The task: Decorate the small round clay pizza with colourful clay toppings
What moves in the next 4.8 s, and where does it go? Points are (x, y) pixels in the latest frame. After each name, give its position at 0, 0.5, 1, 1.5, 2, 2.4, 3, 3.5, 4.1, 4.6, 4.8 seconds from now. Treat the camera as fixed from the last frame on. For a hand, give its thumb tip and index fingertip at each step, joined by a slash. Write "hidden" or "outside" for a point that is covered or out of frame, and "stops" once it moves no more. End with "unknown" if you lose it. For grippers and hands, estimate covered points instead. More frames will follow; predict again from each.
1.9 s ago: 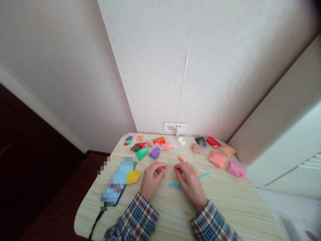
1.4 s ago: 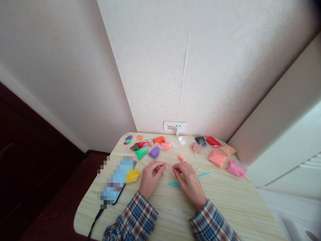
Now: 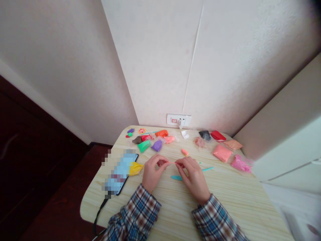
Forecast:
small peach clay piece: (173, 163) (172, 163) (174, 161) (174, 162) (173, 161) (172, 162) (172, 163) (171, 165) (171, 167) (171, 169) (171, 170)
left hand: (170, 162)/(168, 164) (171, 165)/(169, 165) (171, 164)/(172, 161) (170, 163)/(172, 161) (170, 163)/(172, 162) (167, 161)/(171, 161) (169, 162)/(170, 162) (171, 165)/(170, 165) (173, 168)/(168, 167) (176, 169)/(169, 171) (176, 170)/(169, 171)
right hand: (177, 165)/(175, 167) (178, 166)/(175, 167) (180, 164)/(177, 165) (179, 165)/(177, 166) (179, 165)/(177, 166) (179, 165)/(176, 167) (177, 167)/(176, 168) (177, 167)/(175, 168) (176, 168)/(174, 169) (175, 170)/(172, 169) (174, 171)/(173, 171)

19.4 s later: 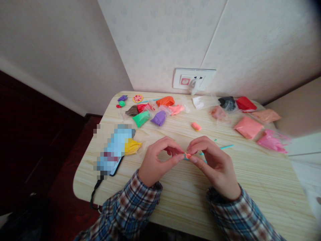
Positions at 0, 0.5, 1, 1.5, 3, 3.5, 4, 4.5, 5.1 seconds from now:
small peach clay piece: (188, 156) (186, 155) (185, 155) (197, 147) (193, 142) hidden hidden hidden hidden
bag of black clay: (227, 104) (227, 104) (227, 104) (227, 104) (224, 100) (214, 106) (194, 127) stops
left hand: (185, 156)/(184, 155) (186, 157)/(184, 159) (185, 156)/(183, 158) (179, 150)/(179, 148) (178, 123)/(184, 124) (194, 135)/(185, 106) (198, 141)/(194, 118) (189, 136)/(191, 119) (190, 137)/(198, 123)
right hand: (190, 157)/(189, 157) (188, 157)/(188, 156) (187, 158)/(187, 156) (199, 148)/(197, 146) (233, 110)/(230, 108) (226, 112)/(227, 115) (199, 127)/(201, 134) (201, 128)/(197, 134) (202, 128)/(198, 137)

